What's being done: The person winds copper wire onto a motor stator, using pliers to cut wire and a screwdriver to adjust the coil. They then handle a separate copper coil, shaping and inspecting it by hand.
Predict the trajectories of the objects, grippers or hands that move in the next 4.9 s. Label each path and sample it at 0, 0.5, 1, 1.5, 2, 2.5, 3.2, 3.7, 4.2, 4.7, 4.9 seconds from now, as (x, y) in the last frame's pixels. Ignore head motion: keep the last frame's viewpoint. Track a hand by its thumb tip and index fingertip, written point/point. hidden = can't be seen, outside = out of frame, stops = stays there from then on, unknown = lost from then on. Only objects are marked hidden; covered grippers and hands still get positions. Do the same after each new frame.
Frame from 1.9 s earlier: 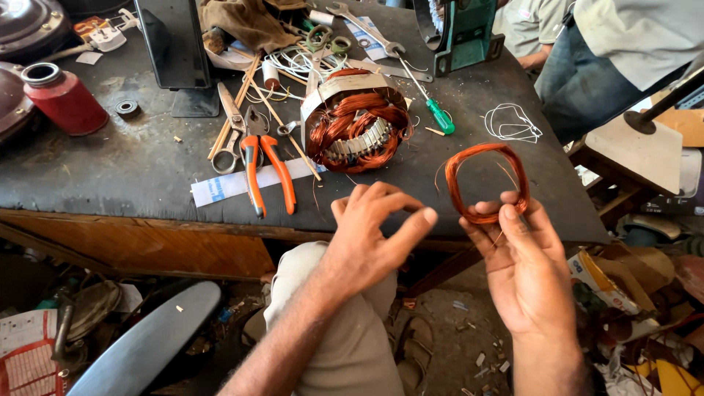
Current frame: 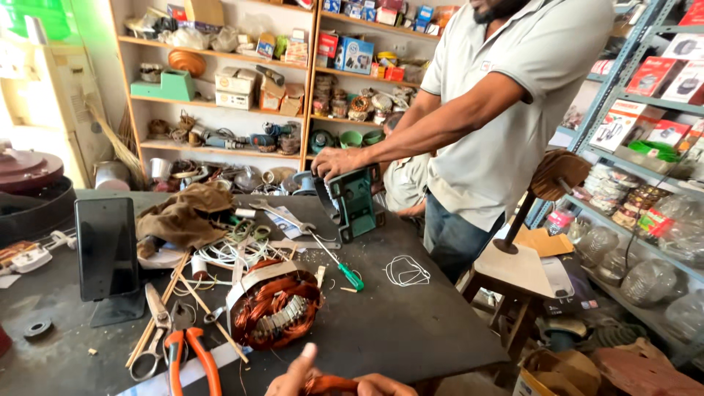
copper wire coil: (331, 386) (334, 385) (340, 389) outside (348, 381) (388, 338) (398, 320) (370, 345) (346, 387) (355, 371) (351, 364)
left hand: (318, 360)/(317, 360) (317, 364)/(317, 376) (322, 358)/(319, 367) (316, 354)/(340, 383) (322, 350)/(339, 368) (332, 359)/(346, 362) outside/(365, 391) (343, 376)/(320, 348) (329, 351)/(336, 374) (327, 326)/(336, 356) (324, 323)/(333, 353)

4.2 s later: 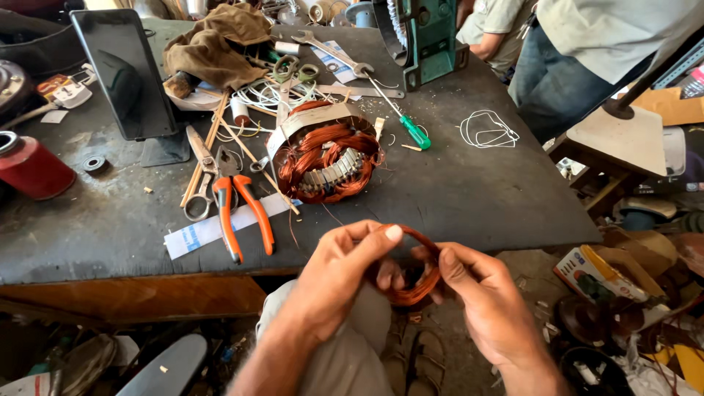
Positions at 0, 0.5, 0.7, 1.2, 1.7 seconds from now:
copper wire coil: (407, 265) (417, 249) (416, 243) (421, 255) (425, 267)
left hand: (391, 226)/(398, 252) (388, 198)/(397, 232) (384, 194)/(395, 229) (402, 208)/(409, 246) (414, 213)/(415, 251)
right hand: (448, 254)/(418, 258) (468, 245)/(454, 231) (471, 245)/(472, 224) (455, 252)/(454, 235) (458, 265)/(466, 257)

